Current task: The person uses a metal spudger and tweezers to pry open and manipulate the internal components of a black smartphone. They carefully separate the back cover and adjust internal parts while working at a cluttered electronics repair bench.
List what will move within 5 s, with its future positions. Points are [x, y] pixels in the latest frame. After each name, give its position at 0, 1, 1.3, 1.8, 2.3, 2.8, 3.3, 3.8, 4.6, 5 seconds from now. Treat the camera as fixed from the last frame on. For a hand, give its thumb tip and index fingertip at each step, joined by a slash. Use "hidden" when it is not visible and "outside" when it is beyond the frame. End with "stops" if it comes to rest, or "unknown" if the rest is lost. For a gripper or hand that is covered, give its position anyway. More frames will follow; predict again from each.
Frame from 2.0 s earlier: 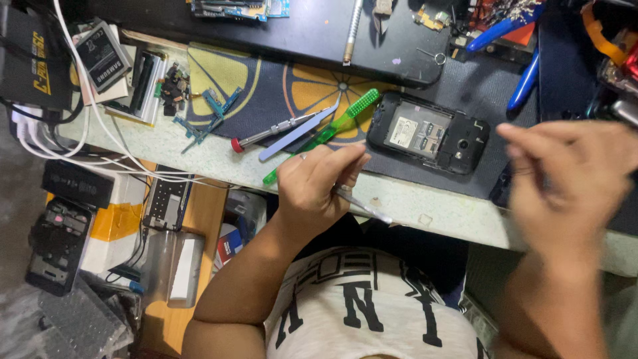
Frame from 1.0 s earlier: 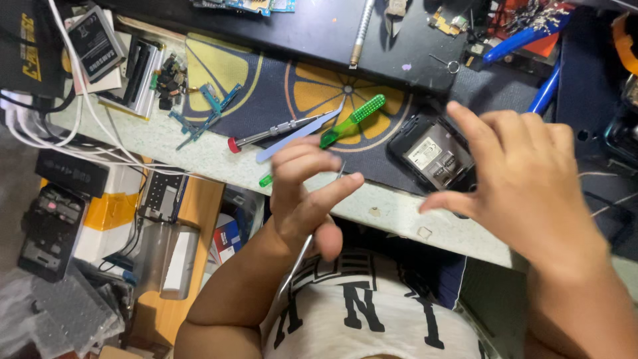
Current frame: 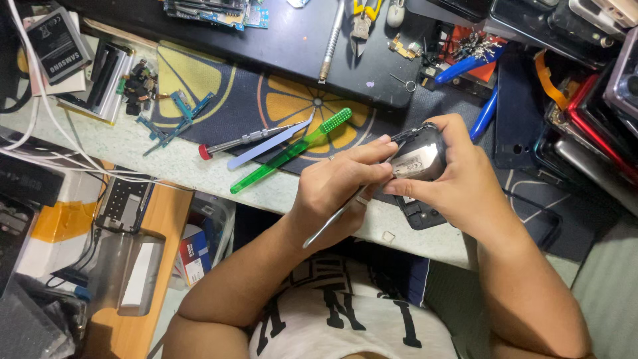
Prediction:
black smartphone with back cover removed: [421, 172] [412, 176] [417, 177] [409, 184] [402, 189] [401, 186] [400, 174] [403, 191] [400, 195] [400, 198]
metal spudger: [354, 196] [387, 213] [378, 201] [367, 188] [381, 217] [359, 212] [366, 218] [355, 221] [355, 211] [380, 222]
left hand: [380, 176]/[382, 168] [398, 177]/[391, 178] [392, 182]/[392, 169] [384, 164]/[382, 159] [395, 191]/[382, 180] [378, 179]/[380, 164] [387, 201]/[376, 199] [372, 199]/[377, 189] [372, 198]/[369, 185] [388, 195]/[380, 194]
right hand: [389, 186]/[419, 134] [392, 175]/[420, 133] [392, 179]/[424, 132] [390, 182]/[423, 138] [399, 175]/[423, 138] [376, 182]/[412, 137] [395, 156]/[422, 137] [392, 164]/[413, 145] [381, 185]/[415, 142] [394, 182]/[413, 142]

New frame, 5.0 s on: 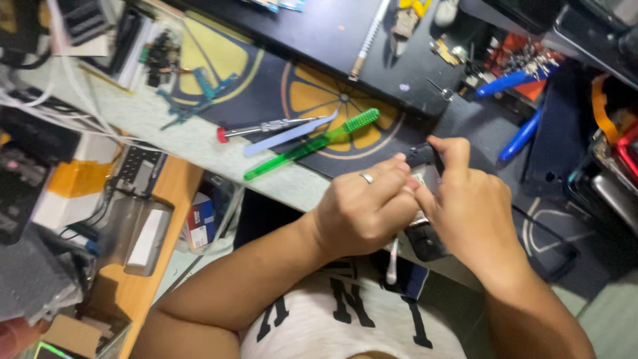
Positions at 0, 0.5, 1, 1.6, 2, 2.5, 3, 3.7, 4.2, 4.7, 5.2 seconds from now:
black smartphone with back cover removed: [427, 200] [422, 195] [424, 194] [421, 194] [423, 195] [425, 193] [424, 188] stops
metal spudger: [400, 221] [405, 213] [339, 178] [354, 183] [351, 163] [386, 223] [391, 214] [395, 194] [382, 217] [370, 217] [362, 176]
left hand: [411, 195]/[404, 193] [411, 195]/[409, 192] [388, 168]/[377, 161] [392, 175]/[381, 166] [390, 160]/[380, 156] [401, 207]/[392, 206] [403, 213]/[397, 199] [406, 186]/[409, 179] [393, 250]/[404, 228] [346, 246]/[365, 211] [371, 195]/[374, 156]
right hand: [414, 181]/[440, 142] [422, 179]/[439, 135] [400, 168]/[448, 136] [400, 170]/[443, 137] [398, 170]/[444, 136] [406, 169]/[440, 132] [415, 165]/[449, 126] [425, 160]/[449, 125] [421, 150]/[450, 125] stops

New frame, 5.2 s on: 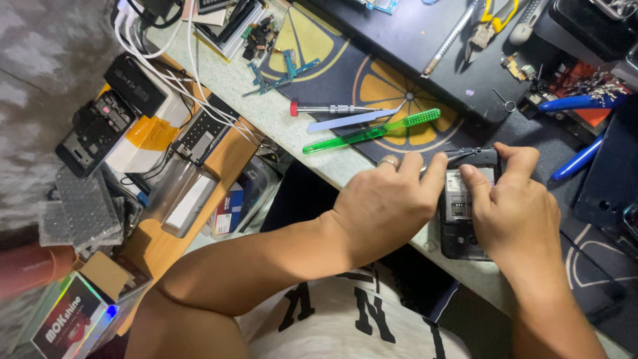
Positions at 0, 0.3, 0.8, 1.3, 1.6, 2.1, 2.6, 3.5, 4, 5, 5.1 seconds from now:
metal spudger: [417, 172] [435, 179] [438, 178] [441, 178] [436, 173] [432, 168] [434, 168] [425, 169] [424, 182] hidden hidden
left hand: [421, 191]/[433, 155] [457, 168]/[457, 154] [472, 166]/[456, 172] [467, 152]/[453, 152] [468, 157]/[460, 152] [454, 169]/[463, 140] [445, 172]/[459, 139] [429, 177]/[462, 148] [430, 182]/[464, 151] [459, 185]/[442, 181] [475, 187]/[447, 191]
right hand: [470, 167]/[507, 152] [474, 163]/[513, 150] [493, 177]/[518, 143] [482, 159]/[518, 142] [479, 161]/[518, 146] [477, 159]/[515, 143] [475, 159]/[515, 145] [469, 159]/[493, 152] [467, 163]/[490, 159] [479, 180]/[485, 165] [463, 174]/[489, 166]

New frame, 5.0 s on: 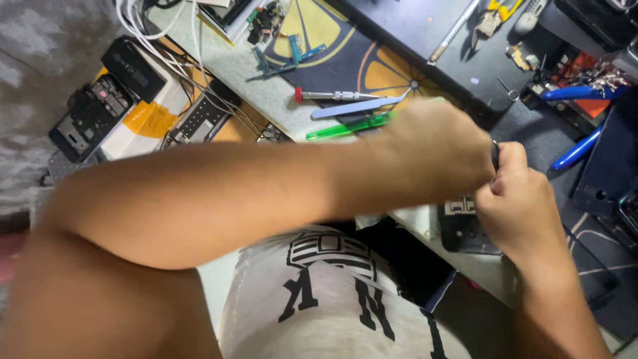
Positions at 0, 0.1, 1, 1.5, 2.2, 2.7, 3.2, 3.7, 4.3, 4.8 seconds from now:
black smartphone with back cover removed: [471, 198] [470, 198] [468, 189] [468, 188] [466, 193] [465, 195] [472, 185] [492, 191] [492, 191] [490, 201]
metal spudger: hidden hidden [424, 165] [410, 160] [410, 154] [433, 169] [432, 161] [431, 149] [442, 155] [439, 161]
left hand: [466, 177]/[448, 174] [482, 179]/[453, 184] [458, 162]/[472, 142] [414, 162]/[450, 139] [430, 158]/[453, 151] [456, 171]/[451, 153] [428, 148]/[466, 123] [465, 154]/[452, 158] [487, 162]/[456, 156] [490, 169]/[458, 162]
right hand: [485, 174]/[492, 160] [470, 167]/[495, 161] [468, 158]/[503, 156] [470, 158]/[494, 155] [467, 163]/[493, 161] [470, 170]/[494, 166] [466, 164]/[505, 147] [531, 179]/[540, 174] [542, 263]/[623, 266] [465, 245]/[527, 244]

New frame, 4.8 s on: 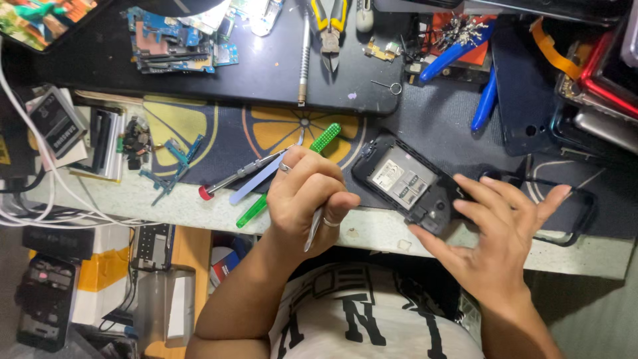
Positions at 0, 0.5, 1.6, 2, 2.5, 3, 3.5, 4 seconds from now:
black smartphone with back cover removed: [409, 183] [415, 192] [398, 173] [398, 173] [398, 173] [401, 177] [413, 159] [401, 155]
metal spudger: [318, 211] [314, 217] [305, 226] [316, 220] [314, 222] stops
left hand: [364, 198]/[341, 194] [366, 203]/[342, 195] [356, 215]/[331, 204] [357, 207]/[342, 195] [337, 197]/[341, 200] [342, 201]/[337, 205] [348, 202]/[334, 211] [348, 197]/[334, 210]
right hand: [414, 229]/[462, 205] [416, 244]/[478, 217] [499, 198]/[501, 199] [484, 208]/[492, 212] [417, 234]/[439, 213] [424, 215]/[442, 199] [465, 170]/[470, 158] [452, 150]/[451, 140]

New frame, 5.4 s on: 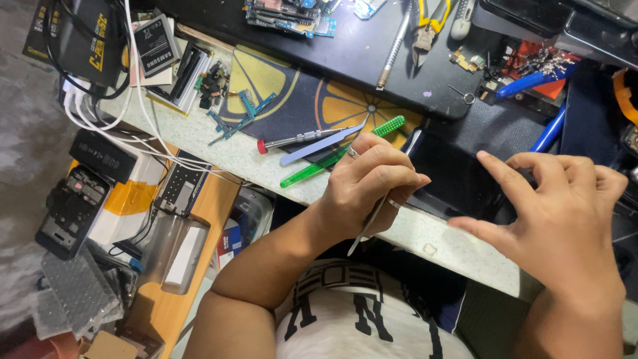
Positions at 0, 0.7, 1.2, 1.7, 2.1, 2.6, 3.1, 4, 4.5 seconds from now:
metal spudger: [385, 192] [384, 194] [384, 194] [386, 196] [387, 195] [387, 192] [386, 180] [407, 191] [392, 196]
left hand: [422, 180]/[413, 177] [419, 179]/[417, 178] [420, 180]/[414, 177] [427, 183]/[414, 181] [423, 184]/[416, 182] [417, 179]/[418, 177] [420, 169]/[411, 162] [428, 181]/[432, 175] [430, 190]/[424, 178]
right hand: [454, 223]/[487, 158] [459, 220]/[491, 160] [458, 216]/[490, 160] [457, 217]/[491, 161] [458, 218]/[495, 161] [457, 215]/[491, 155] [464, 217]/[496, 160] [468, 215]/[494, 151] [469, 199]/[491, 162]

